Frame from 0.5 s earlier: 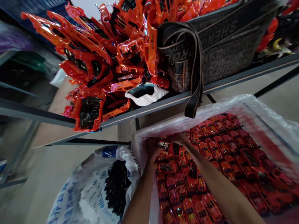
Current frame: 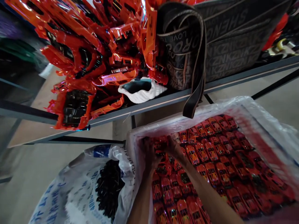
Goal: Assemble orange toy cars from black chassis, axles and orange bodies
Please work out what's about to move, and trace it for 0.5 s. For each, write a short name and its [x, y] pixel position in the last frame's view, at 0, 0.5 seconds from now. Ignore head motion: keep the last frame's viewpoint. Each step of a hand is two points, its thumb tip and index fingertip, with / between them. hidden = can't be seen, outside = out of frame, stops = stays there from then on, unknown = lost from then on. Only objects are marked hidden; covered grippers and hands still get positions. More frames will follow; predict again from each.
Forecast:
handful of orange car bodies: [160, 147] [164, 155]
right hand: [167, 148]/[166, 138] [169, 156]/[168, 149]

